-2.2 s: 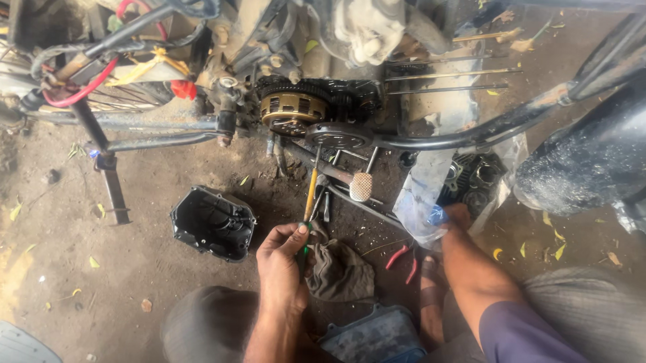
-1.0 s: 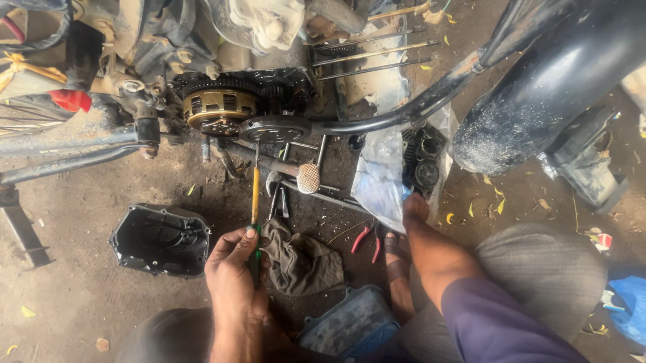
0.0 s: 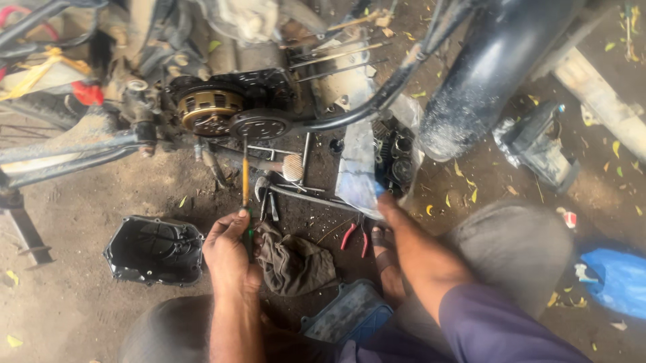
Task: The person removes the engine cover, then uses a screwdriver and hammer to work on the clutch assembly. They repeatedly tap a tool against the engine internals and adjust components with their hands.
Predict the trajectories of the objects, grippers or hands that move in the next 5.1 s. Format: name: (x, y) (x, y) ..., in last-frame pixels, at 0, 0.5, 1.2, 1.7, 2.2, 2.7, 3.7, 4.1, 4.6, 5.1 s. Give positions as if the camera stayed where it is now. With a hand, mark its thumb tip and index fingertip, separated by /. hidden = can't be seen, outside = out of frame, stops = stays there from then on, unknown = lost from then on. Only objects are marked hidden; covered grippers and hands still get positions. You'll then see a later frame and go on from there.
yellow and green screwdriver: (245, 197) (244, 192) (241, 196) (242, 196) (239, 196) (237, 200) (222, 202) (220, 203) (236, 200) (247, 199)
small dark metal engine part: hidden hidden hidden hidden (387, 185) (372, 161) (228, 87) (231, 90) hidden hidden
left hand: (242, 213)/(242, 216) (241, 211)/(240, 213) (236, 214)/(236, 217) (239, 214)/(238, 216) (237, 213)/(236, 216) (238, 218)/(238, 222) (230, 222)/(229, 224) (226, 221)/(227, 225) (201, 229)/(202, 230) (268, 239)/(207, 231)
right hand: (372, 186)/(369, 187) (368, 188)/(368, 194) (390, 183)/(388, 183) (385, 189)/(386, 188) (392, 173)/(393, 168) (373, 162)/(378, 156) (236, 104)/(234, 99) (266, 106)/(239, 93) (259, 198)/(249, 208) (267, 190)/(246, 221)

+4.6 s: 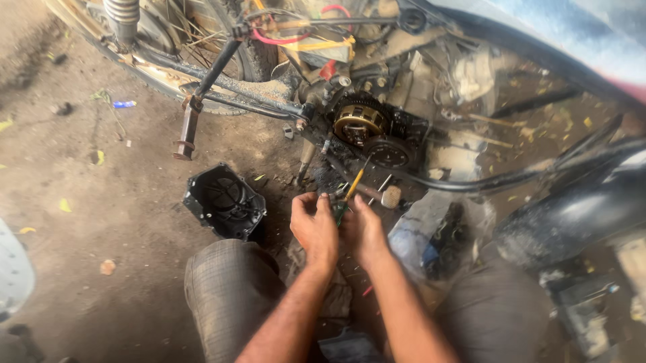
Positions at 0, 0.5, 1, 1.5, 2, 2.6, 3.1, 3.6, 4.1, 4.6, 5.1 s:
yellow and green screwdriver: (350, 192) (368, 195) (362, 192) (366, 194) (363, 196) (386, 203) (384, 200) (387, 194) (387, 197) (390, 197) (386, 211)
left hand: (324, 196)/(318, 198) (382, 230)/(336, 199) (369, 214)/(332, 203) (354, 204)/(353, 207) (346, 215)/(340, 209) (360, 222)/(355, 214) (363, 225)/(356, 214) (389, 230)/(357, 208) (393, 222)/(354, 207) (389, 219)/(371, 214) (365, 223)/(362, 220)
right hand: (361, 201)/(346, 204) (385, 197)/(358, 210) (352, 205)/(346, 203) (341, 206)/(336, 200) (371, 198)/(349, 204) (393, 197)/(371, 203) (389, 196)/(368, 204) (384, 197)/(366, 203) (374, 211)/(369, 203) (374, 216)/(371, 213) (392, 211)/(375, 216)

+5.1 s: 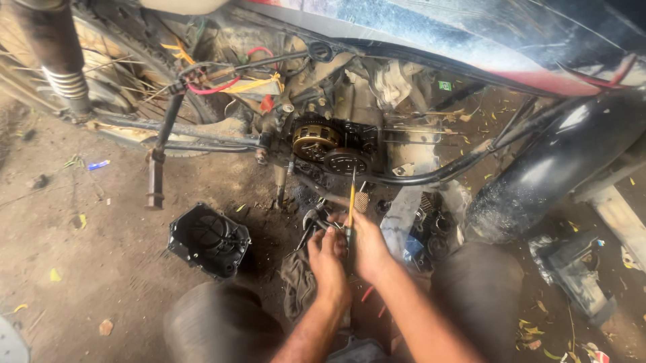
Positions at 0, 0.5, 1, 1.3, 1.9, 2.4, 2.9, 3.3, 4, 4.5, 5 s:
yellow and green screwdriver: (350, 214) (362, 212) (358, 210) (352, 207) (355, 206) (355, 211) (344, 208) (340, 205) (345, 195) (350, 202) (355, 248)
left hand: (331, 230)/(330, 227) (336, 235)/(328, 226) (342, 230)/(327, 225) (353, 228)/(320, 226) (361, 231)/(338, 226) (349, 230)/(351, 223) (347, 229)/(334, 226) (349, 230)/(327, 228) (356, 219)/(327, 211) (349, 217)/(342, 212) (279, 222)/(257, 221)
right hand: (355, 213)/(340, 221) (362, 205)/(346, 215) (366, 201)/(346, 211) (358, 203)/(343, 214) (360, 206)/(354, 223) (358, 207)/(345, 223) (347, 201)/(335, 211) (346, 203)/(333, 214) (351, 200)/(344, 214) (352, 202)/(345, 211) (350, 246)/(347, 258)

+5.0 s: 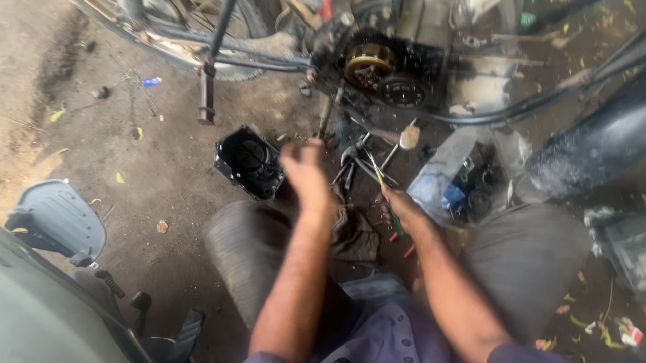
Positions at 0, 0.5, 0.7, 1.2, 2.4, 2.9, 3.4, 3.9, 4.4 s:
dirty brown rag: (352, 235) (332, 205) (333, 220) (334, 239) stops
left hand: (316, 148)/(293, 148) (277, 143)/(265, 137) (311, 153)/(299, 151) (326, 191)/(328, 196) (366, 329)/(366, 330) (358, 325)/(358, 329) (339, 318)/(352, 317) (341, 313)/(350, 312) (351, 312)/(359, 313)
right hand: (382, 191)/(377, 202) (331, 235)/(333, 212) (333, 216)/(335, 211) (337, 204)/(327, 206) (341, 212)/(341, 210) (411, 307)/(389, 294) (406, 315)/(389, 305) (394, 314)/(387, 314) (424, 327)/(401, 311)

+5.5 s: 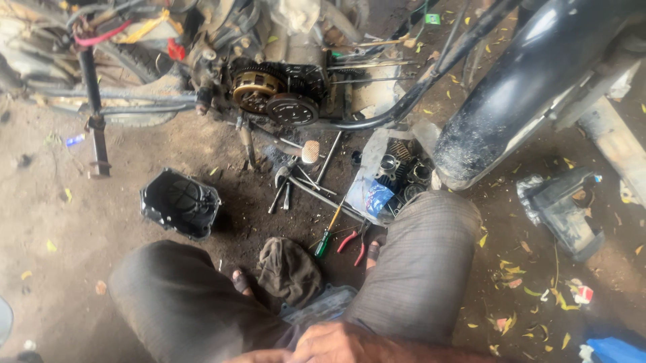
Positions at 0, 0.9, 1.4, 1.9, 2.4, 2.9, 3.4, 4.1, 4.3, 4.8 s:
left hand: (304, 351)/(313, 357) (305, 338)/(317, 348) (321, 335)/(318, 348) (303, 339)/(306, 343) (271, 335)/(275, 332) (254, 334)/(259, 324) (250, 342)/(259, 325) (263, 329)/(259, 316) (269, 335)/(267, 309) (259, 321)/(252, 320)
right hand: outside (311, 361)/(305, 343) (331, 307)/(333, 290) (333, 288)/(335, 276) (331, 337)/(316, 326) (331, 337)/(319, 327) (393, 280)/(393, 267) (398, 285)/(399, 273) (396, 288)/(397, 276) (357, 222)/(353, 204)

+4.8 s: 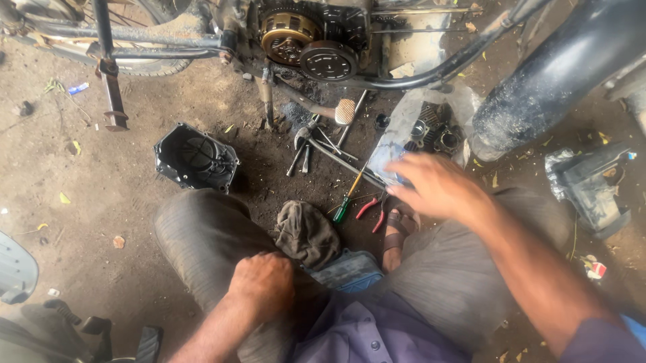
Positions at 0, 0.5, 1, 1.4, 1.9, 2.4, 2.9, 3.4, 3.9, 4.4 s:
claw hammer with metal handle: (346, 165) (346, 165) (346, 165) (339, 162) (341, 167) (295, 160) (353, 156) (418, 141) (417, 118) (416, 112)
clear plastic bag of engine parts: (424, 131) (423, 139) (414, 135) (408, 144) stops
left hand: (285, 284)/(277, 283) (289, 285)/(283, 274) (298, 170)/(281, 156) (244, 139)/(237, 135) (217, 128)/(216, 130) (150, 119)/(202, 108) (21, 171)/(73, 100) (43, 153)/(92, 119) (84, 129)/(123, 115) (60, 162)/(88, 145)
right hand: (392, 189)/(387, 170) (379, 200)/(381, 180) (382, 184)/(388, 168) (332, 171)/(334, 154) (316, 163)/(321, 158) (268, 169)/(260, 158) (330, 178)/(326, 154) (387, 159)/(407, 146) (377, 122)/(401, 116) (386, 121)/(408, 115)

